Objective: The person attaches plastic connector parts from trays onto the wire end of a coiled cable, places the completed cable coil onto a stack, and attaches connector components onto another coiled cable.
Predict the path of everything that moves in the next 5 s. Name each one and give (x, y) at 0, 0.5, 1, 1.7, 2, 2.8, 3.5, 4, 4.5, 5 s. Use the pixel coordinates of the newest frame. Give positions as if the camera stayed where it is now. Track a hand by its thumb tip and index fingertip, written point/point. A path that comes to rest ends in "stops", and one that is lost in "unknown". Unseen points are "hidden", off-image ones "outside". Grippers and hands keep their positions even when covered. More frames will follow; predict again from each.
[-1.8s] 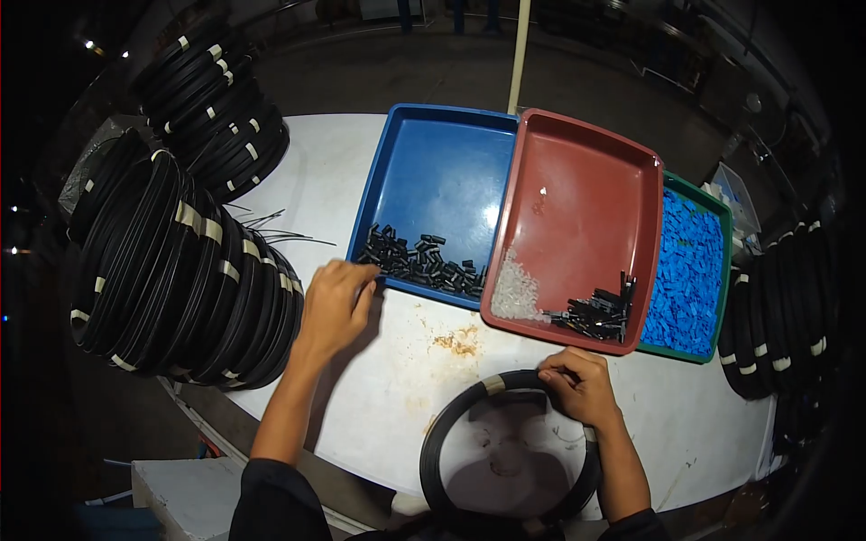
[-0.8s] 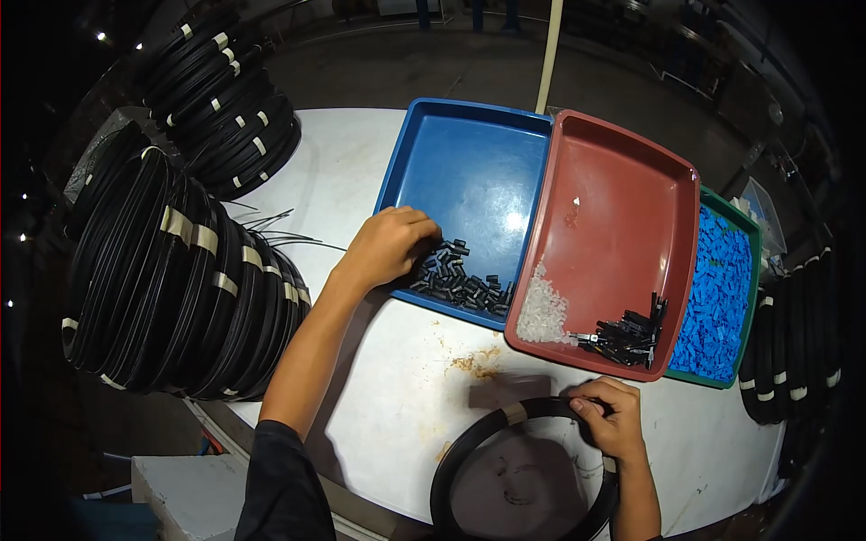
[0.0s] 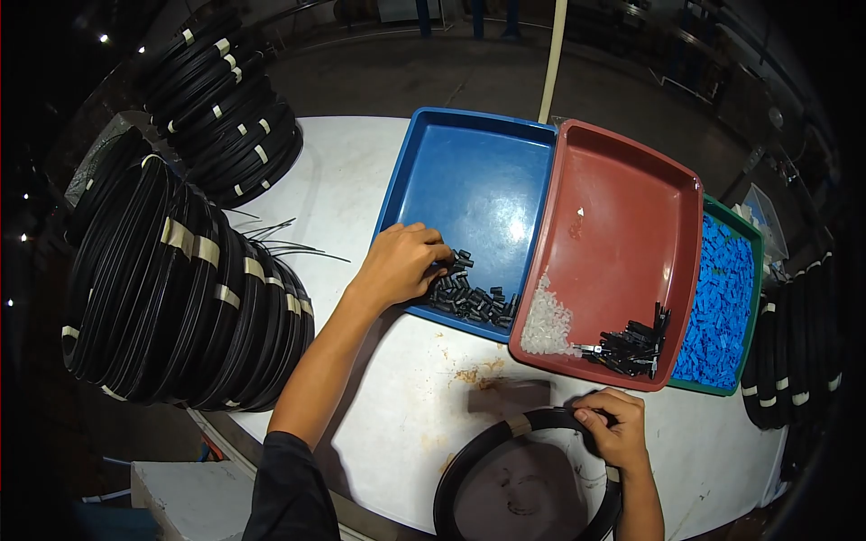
coiled black cable: (529, 486) (528, 490) (542, 504) (564, 508) (566, 508) (567, 511) (552, 490) (545, 472) (552, 483) (556, 505)
short black plastic cap: hidden (437, 261) (541, 384) (587, 406) (590, 409) (588, 404) hidden hidden hidden hidden
short black plastic cap: hidden hidden hidden hidden hidden hidden hidden (434, 255) (433, 251) (596, 373)
left hand: (441, 271)/(445, 259) (438, 268)/(443, 258) (547, 384)/(546, 369) (583, 409)/(587, 396) (583, 415)/(589, 402) (582, 413)/(586, 399) (436, 309)/(451, 300) (420, 264)/(434, 246) (427, 255)/(433, 245) (594, 382)/(597, 362)
right hand: (576, 412)/(576, 404) (577, 410)/(577, 404) (584, 409)/(586, 405) (617, 418)/(614, 414) (617, 422)/(614, 416) (618, 422)/(617, 415) (612, 415)/(613, 414) (619, 414)/(619, 411) (620, 411)/(619, 410) (631, 399)/(628, 401)

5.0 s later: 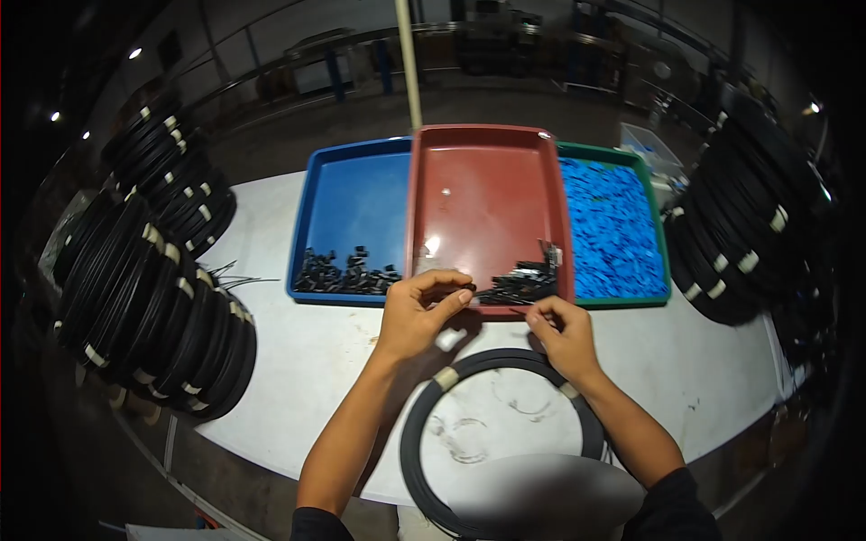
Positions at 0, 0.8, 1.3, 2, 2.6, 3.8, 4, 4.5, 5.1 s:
coiled black cable: (502, 444) (506, 442) (509, 443) (509, 444) (510, 445) (517, 432) (519, 427) (515, 402) (513, 418)
short black plastic cap: (468, 288) (493, 327) (493, 324) (501, 339) (511, 337) hidden hidden hidden hidden
left hand: (468, 295)/(467, 280) (489, 338)/(488, 320) (493, 335)/(490, 319) (501, 349)/(501, 334) (495, 341)/(495, 334) (490, 319)/(490, 309) (488, 281)/(498, 268) (502, 264)/(515, 248) (507, 276)/(511, 268)
right hand: (529, 315)/(529, 319) (531, 327)/(532, 329) (530, 332)/(531, 332) (519, 339)/(520, 334) (516, 341)/(515, 329) (511, 349)/(510, 343) (511, 349)/(510, 345) (513, 351)/(509, 340) (515, 340)/(513, 334)

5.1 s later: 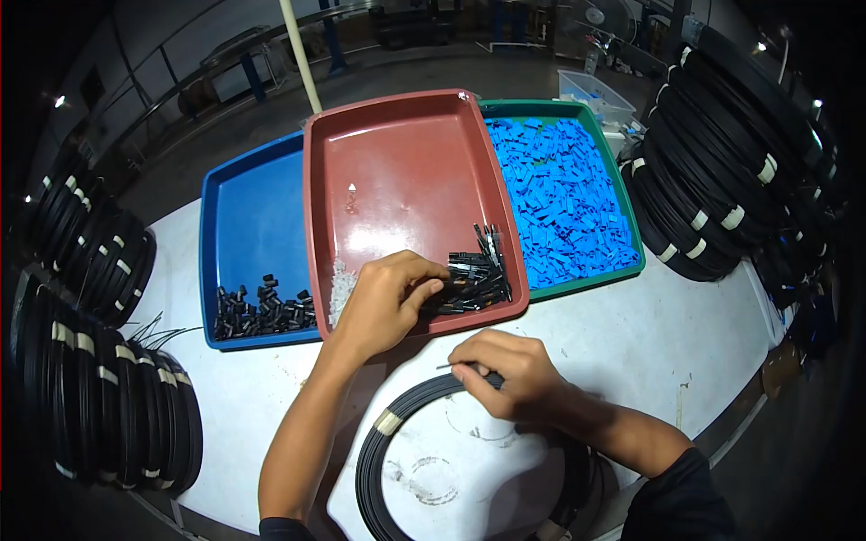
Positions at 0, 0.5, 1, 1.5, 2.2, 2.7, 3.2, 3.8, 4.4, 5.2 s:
coiled black cable: (474, 467) (473, 494) stops
long black connector body: (441, 280) (432, 361) (442, 359) (429, 369) (426, 364) (422, 366) (417, 371) (414, 371) (417, 376) (424, 382)
left hand: (437, 286)/(441, 274) (414, 357)/(426, 348) (438, 372)/(436, 338) (438, 384)/(443, 348) (431, 377)/(430, 344) (430, 377)/(425, 346) (425, 380)/(418, 356) (426, 376)/(412, 361) (433, 382)/(424, 365) (440, 388)/(430, 368)
right hand: (459, 371)/(455, 364) (456, 380)/(451, 368) (452, 387)/(445, 377) (453, 384)/(446, 372) (456, 388)/(447, 378) (456, 397)/(446, 391) (454, 398)/(445, 389) (459, 384)/(453, 377) (462, 377)/(457, 373) (457, 395)/(460, 389)

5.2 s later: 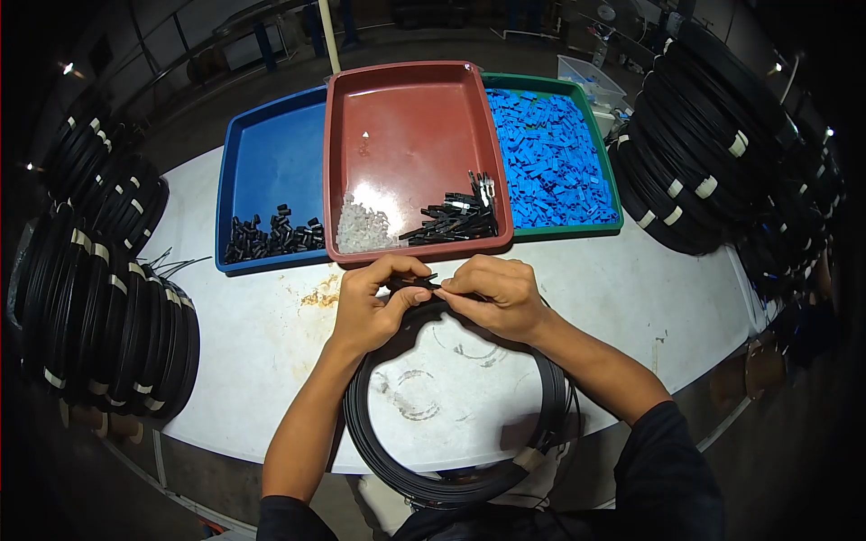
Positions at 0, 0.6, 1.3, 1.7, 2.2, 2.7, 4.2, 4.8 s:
long black connector body: (417, 283) (425, 286) (424, 280) (432, 284) (437, 286) (438, 287) (435, 285) (416, 278)
left hand: (430, 291)/(423, 272) (426, 293)/(425, 281) (424, 288)/(418, 276) (429, 294)/(425, 277) (428, 295)/(427, 287) (431, 305)/(429, 293) (431, 300)/(432, 290) (414, 281)/(405, 245)
right hand: (445, 296)/(448, 289) (445, 293)/(450, 287) (454, 282)/(450, 268) (450, 287)/(448, 275) (449, 289)/(452, 275) (446, 292)/(449, 278) (446, 292)/(445, 280) (468, 288)/(435, 276)

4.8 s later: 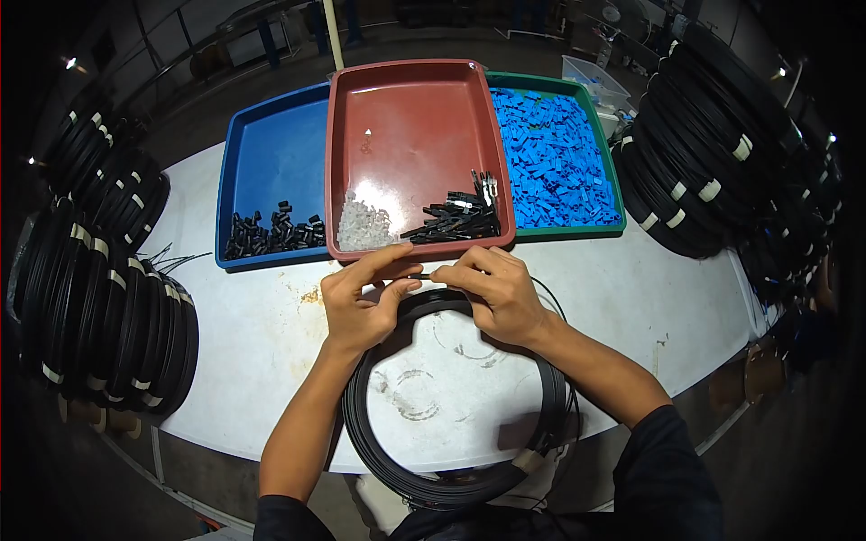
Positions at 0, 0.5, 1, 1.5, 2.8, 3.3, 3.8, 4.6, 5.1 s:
coiled black cable: (455, 399) (454, 399) (455, 399) (455, 400) (447, 376) (436, 372) (454, 401) (452, 385) (442, 372)
long black connector body: (417, 277) (415, 278) (415, 283) (418, 282) (425, 287) (424, 284) (441, 266) (436, 272) (434, 275)
small clear plastic cap: hidden hidden hidden hidden hidden (377, 202) (402, 246) hidden hidden
left hand: (415, 280)/(406, 244) (408, 276)/(400, 248) (406, 280)/(397, 266) (415, 284)/(400, 261) (356, 222)/(359, 217) (373, 213)/(374, 202) (400, 268)/(391, 242) (349, 212)/(362, 197) (345, 221)/(350, 211)
right hand: (469, 288)/(436, 275) (469, 287)/(429, 275) (468, 292)/(431, 282) (459, 288)/(429, 278) (445, 288)/(436, 283) (443, 284)/(432, 278) (457, 274)/(450, 262) (454, 274)/(443, 266) (454, 277)/(444, 271)

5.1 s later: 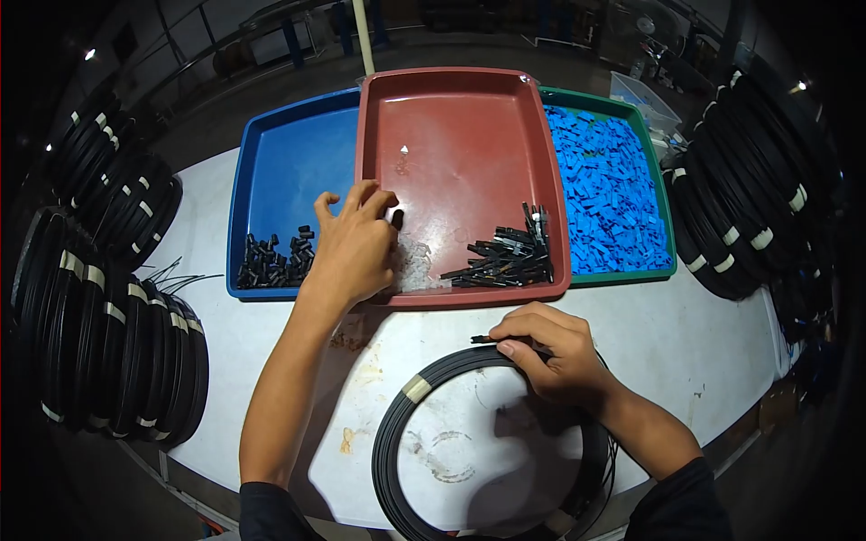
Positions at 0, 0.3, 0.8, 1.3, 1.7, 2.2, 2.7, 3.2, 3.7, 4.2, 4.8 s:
coiled black cable: (490, 449) (487, 450) (499, 470) (503, 472) (500, 473) stops
long black connector body: (486, 339) (485, 339) (493, 335) (499, 340) (497, 343) (495, 342) (492, 345) (496, 340) (492, 354) (490, 359) (489, 361)
small clear plastic cap: hidden (404, 213) (440, 304) (471, 339) (473, 344) (471, 342) (469, 342) (475, 348) (473, 360) stops
left hand: (378, 258)/(384, 246) (402, 223)/(399, 212) (421, 298)/(421, 279) (468, 345)/(458, 331) (474, 349)/(463, 337) (473, 342)/(462, 333) (471, 342)/(462, 339) (478, 351)/(469, 343) (480, 372)/(478, 347) (481, 379)/(478, 355) (469, 369)/(481, 354)
right hand: (509, 343)/(498, 335) (508, 344)/(497, 333) (511, 344)/(505, 332) (517, 344)/(511, 335) (515, 347)/(507, 338) (516, 347)/(507, 337) (515, 351)/(507, 344) (512, 336)/(517, 323) (506, 353)/(511, 343) (505, 358)/(511, 351) (506, 358)/(512, 352)

